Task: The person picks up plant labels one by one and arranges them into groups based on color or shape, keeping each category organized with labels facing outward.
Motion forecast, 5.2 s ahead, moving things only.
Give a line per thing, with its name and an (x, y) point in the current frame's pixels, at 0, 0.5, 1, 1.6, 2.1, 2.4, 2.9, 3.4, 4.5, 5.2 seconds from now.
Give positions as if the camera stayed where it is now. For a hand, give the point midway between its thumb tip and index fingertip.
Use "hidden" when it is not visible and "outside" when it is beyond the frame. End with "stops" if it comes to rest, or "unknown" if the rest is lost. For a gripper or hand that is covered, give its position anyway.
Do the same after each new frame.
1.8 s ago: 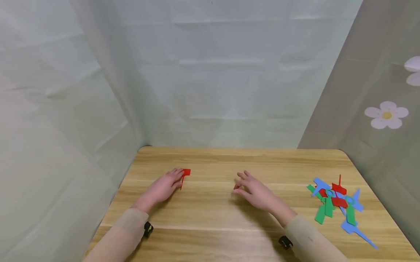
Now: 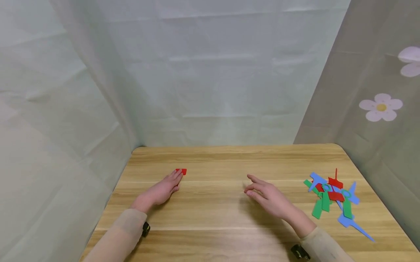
right hand: (239, 193) (247, 194) (263, 193) (282, 195) (304, 190) (317, 189) (330, 188) (329, 183) stops

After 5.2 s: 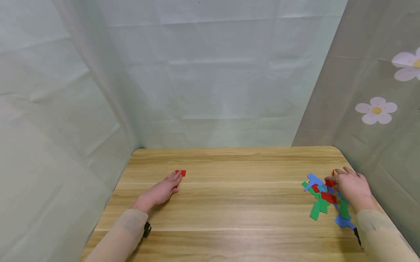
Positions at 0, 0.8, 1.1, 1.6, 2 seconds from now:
red T-shaped plant label: (331, 182) (332, 182) (333, 180) (336, 181) (328, 173)
right hand: (326, 186) (327, 185) (326, 184) (332, 178) (329, 170)

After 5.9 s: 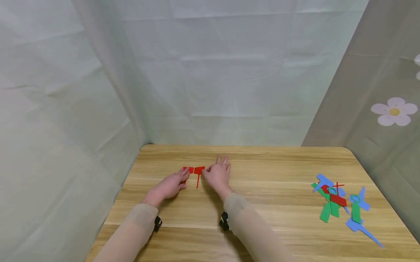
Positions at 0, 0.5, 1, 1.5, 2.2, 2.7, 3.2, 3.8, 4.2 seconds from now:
left hand: (181, 179) (181, 180) (181, 180) (181, 179) (181, 179) (180, 178) (184, 177) (192, 178) (193, 179)
right hand: (197, 174) (197, 174) (197, 174) (198, 173) (199, 169) (199, 168) (203, 164) (218, 165) (221, 167)

